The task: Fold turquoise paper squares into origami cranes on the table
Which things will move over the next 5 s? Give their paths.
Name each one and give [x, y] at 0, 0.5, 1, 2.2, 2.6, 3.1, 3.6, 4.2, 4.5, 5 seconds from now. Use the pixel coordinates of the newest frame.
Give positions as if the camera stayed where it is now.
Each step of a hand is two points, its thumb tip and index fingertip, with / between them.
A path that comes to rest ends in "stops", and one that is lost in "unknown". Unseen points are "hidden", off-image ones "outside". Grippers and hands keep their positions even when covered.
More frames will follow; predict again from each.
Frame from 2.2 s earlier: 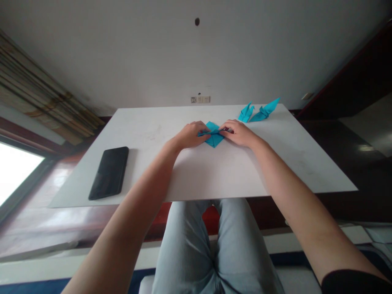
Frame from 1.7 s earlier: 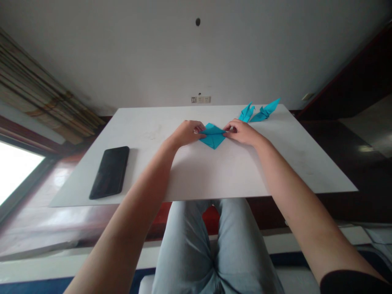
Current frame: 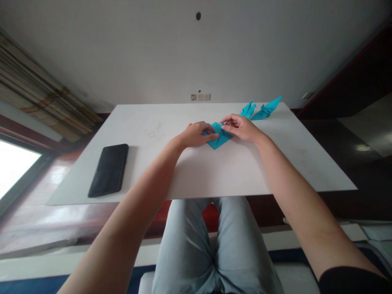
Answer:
partly folded turquoise paper: [218, 136] [216, 135] [214, 133] [215, 135] [215, 135] [214, 136] [214, 138] stops
left hand: [216, 137]/[214, 134] [216, 145]/[212, 135] [216, 146]/[208, 130] [214, 140]/[212, 134] [215, 148]/[210, 133] [208, 135]/[205, 128] [207, 136]/[205, 128] [203, 134]/[211, 133] [212, 136]/[210, 135] [209, 139]/[202, 133]
right hand: [219, 129]/[220, 124] [217, 142]/[218, 135] [217, 138]/[215, 128] [215, 141]/[217, 136] [217, 151]/[214, 131] [217, 133]/[217, 129] [218, 136]/[219, 127] [219, 135]/[217, 134] [215, 137]/[213, 136] [220, 139]/[220, 132]

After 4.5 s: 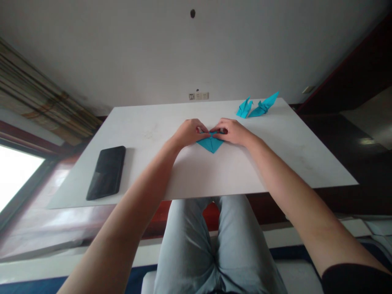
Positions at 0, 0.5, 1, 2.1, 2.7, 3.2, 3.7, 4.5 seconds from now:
partly folded turquoise paper: [211, 141] [211, 139] [213, 137] [207, 139] [208, 138] [208, 138] [209, 131] [211, 130]
left hand: [209, 135]/[207, 134] [206, 138]/[199, 132] [209, 138]/[208, 129] [195, 145]/[200, 134] [196, 141]/[200, 134] [200, 133]/[200, 132] [205, 124]/[198, 132] [205, 129]/[208, 120]
right hand: [212, 136]/[210, 135] [217, 138]/[217, 131] [213, 127]/[213, 125] [216, 144]/[218, 138] [216, 137]/[221, 137] [215, 128]/[221, 129] [215, 130]/[218, 129] [213, 135]/[216, 121]

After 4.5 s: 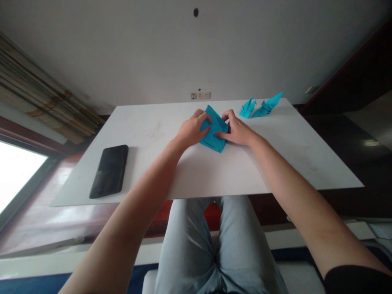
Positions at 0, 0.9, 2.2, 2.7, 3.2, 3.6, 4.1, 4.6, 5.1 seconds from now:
partly folded turquoise paper: [214, 130] [212, 138] stops
left hand: [208, 129]/[211, 120] [214, 132]/[216, 126] [211, 142]/[208, 134] [206, 134]/[209, 133] [207, 141]/[208, 131] [212, 145]/[205, 127] [205, 136]/[203, 129] [207, 138]/[204, 134] [207, 139]/[200, 128]
right hand: [216, 135]/[219, 121] [216, 136]/[218, 122] [222, 117]/[222, 115] [214, 134]/[209, 128] [214, 136]/[215, 122] [214, 135]/[218, 124] [216, 133]/[219, 129] [218, 133]/[217, 133] [214, 138]/[219, 129]

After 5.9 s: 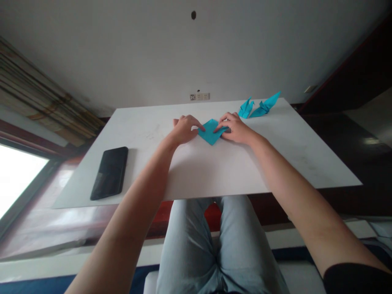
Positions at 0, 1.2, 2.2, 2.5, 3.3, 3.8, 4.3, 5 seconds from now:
left hand: [197, 131]/[204, 131] [205, 141]/[209, 134] [202, 138]/[207, 136] [207, 139]/[208, 135] [205, 133]/[204, 131] [207, 135]/[207, 134] [209, 138]/[206, 130] [210, 134]/[210, 133]

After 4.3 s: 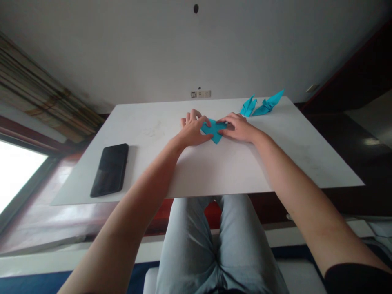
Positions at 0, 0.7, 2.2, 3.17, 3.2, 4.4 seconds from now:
partly folded turquoise paper: [214, 130] [215, 131] [213, 136] [217, 140] [217, 140] [213, 140]
left hand: [211, 136]/[208, 128] [212, 132]/[212, 131] [207, 133]/[207, 128] [208, 136]/[207, 135] [207, 137]/[206, 136] [211, 127]/[204, 136]
right hand: [217, 133]/[215, 125] [219, 129]/[220, 127] [216, 134]/[217, 128] [217, 130]/[220, 131] [217, 130]/[221, 131] [215, 137]/[217, 134]

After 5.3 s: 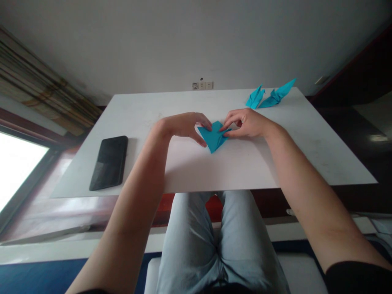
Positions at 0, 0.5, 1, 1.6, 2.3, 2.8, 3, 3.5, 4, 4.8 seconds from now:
partly folded turquoise paper: [214, 136] [217, 130] [220, 123] [220, 122] [221, 122] [222, 123] [223, 122] [220, 121] [218, 119] [220, 125]
left hand: [205, 144]/[210, 132] [209, 141]/[210, 127] [212, 121]/[210, 123] [210, 115]/[213, 100] [215, 131]/[224, 116] [216, 132]/[228, 119] [216, 132]/[226, 126] [217, 127]/[220, 121] [221, 137]/[220, 124] [219, 147]/[223, 107]
right hand: [222, 138]/[221, 133] [223, 122]/[228, 119] [223, 120]/[226, 119] [222, 127]/[223, 110] [224, 115]/[225, 104] [224, 116]/[225, 94] [228, 112]/[228, 93] [228, 124]/[227, 113] [221, 126]/[227, 120] [221, 118]/[231, 122]

